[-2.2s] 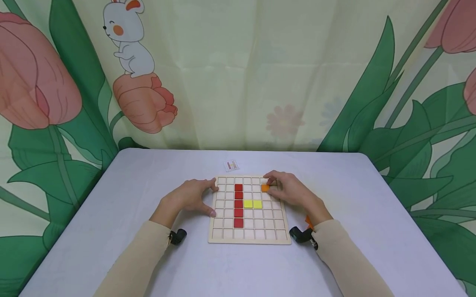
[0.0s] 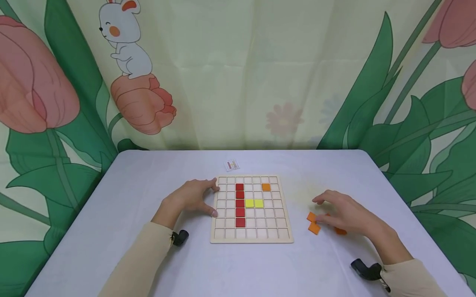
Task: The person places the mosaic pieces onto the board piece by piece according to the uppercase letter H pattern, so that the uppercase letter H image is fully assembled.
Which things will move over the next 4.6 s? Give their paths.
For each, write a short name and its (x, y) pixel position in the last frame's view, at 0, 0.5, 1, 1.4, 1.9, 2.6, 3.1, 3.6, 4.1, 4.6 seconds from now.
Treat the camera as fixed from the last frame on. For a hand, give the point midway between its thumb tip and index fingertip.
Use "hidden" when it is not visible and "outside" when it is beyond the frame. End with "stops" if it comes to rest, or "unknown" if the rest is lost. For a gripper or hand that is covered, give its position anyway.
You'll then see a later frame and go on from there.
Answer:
orange square tile: hidden (327, 218) (327, 218) (327, 218) (322, 205) (295, 189) (277, 189) (268, 192) stops
right hand: (318, 213) (330, 209) (328, 213) (326, 216) (324, 203) (296, 188) (277, 187) (268, 191) (267, 192) (271, 192)

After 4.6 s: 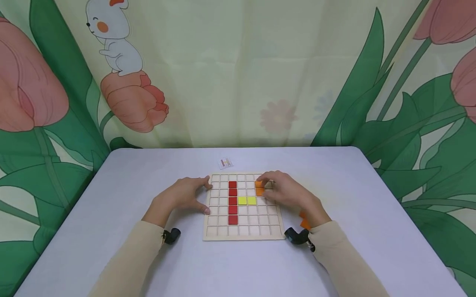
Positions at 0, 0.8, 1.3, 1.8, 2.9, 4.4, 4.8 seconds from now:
orange square tile: (303, 214) (303, 214) (303, 214) (303, 214) (299, 200) (267, 192) (264, 196)
right hand: (264, 189) (288, 195) (303, 204) (308, 213) (301, 205) (270, 195) (265, 199)

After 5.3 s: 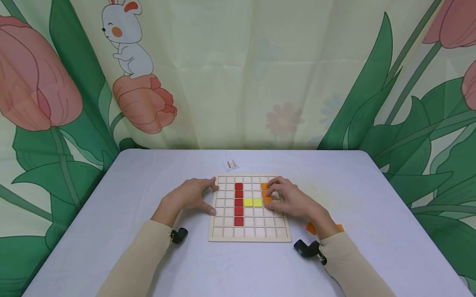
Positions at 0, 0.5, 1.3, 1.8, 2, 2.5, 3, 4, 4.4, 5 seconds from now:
orange square tile: (311, 229) (311, 229) (311, 229) (311, 229) (311, 229) (311, 229) (311, 229) (312, 222) (309, 212) (298, 205)
right hand: (269, 204) (270, 205) (278, 209) (291, 214) (295, 217) (302, 222) (308, 225) (315, 226) (313, 217) (301, 210)

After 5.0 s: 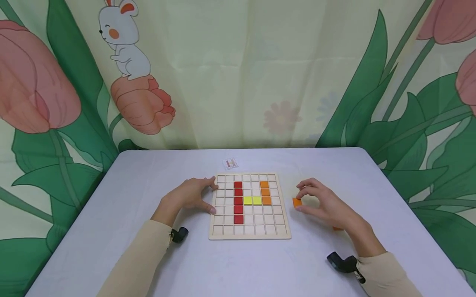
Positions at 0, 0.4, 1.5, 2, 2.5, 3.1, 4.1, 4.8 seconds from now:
orange square tile: (297, 202) (286, 201) (267, 207) stops
right hand: (300, 207) (288, 205) (268, 212) (269, 213) (272, 213) (285, 209) (316, 215) (328, 225)

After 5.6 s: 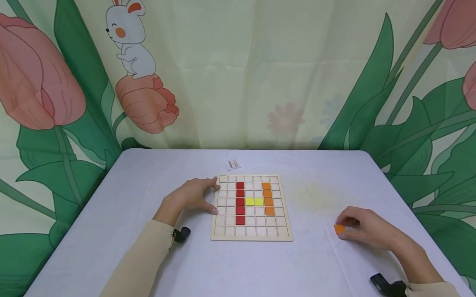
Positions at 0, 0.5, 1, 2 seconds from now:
orange square tile: (340, 229) (336, 215) (321, 206) (282, 209)
right hand: (341, 233) (337, 220) (323, 212) (283, 213)

